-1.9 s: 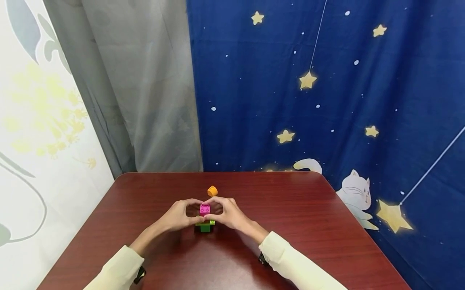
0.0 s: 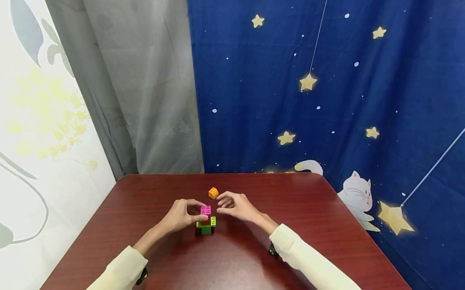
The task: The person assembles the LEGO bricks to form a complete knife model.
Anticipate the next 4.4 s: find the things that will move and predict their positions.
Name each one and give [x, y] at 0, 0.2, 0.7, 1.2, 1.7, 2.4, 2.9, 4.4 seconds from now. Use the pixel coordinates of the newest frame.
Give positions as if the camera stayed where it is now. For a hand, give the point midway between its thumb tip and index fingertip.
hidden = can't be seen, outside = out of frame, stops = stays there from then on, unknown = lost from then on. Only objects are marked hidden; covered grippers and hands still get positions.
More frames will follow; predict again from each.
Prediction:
orange LEGO brick: [213, 193] [213, 193] [213, 193] [213, 193] [213, 191] [217, 194] [219, 201] [215, 199]
right hand: [212, 206] [218, 203] [218, 198] [213, 194] [208, 192] [212, 197] [214, 203] [210, 200]

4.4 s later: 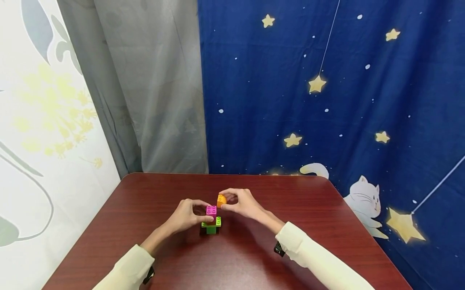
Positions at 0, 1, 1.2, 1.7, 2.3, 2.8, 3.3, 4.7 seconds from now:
orange LEGO brick: [222, 201] [212, 204] [211, 204] [211, 205] [211, 206] [211, 207] [211, 207] [237, 194]
pink and green LEGO stack: [211, 221] [211, 222] [211, 222] [211, 222] [212, 223] [211, 223] [211, 224] [236, 214]
left hand: [208, 215] [208, 215] [208, 216] [208, 215] [208, 216] [208, 216] [208, 217] [229, 206]
right hand: [215, 202] [206, 205] [205, 206] [204, 207] [204, 208] [204, 209] [203, 209] [234, 202]

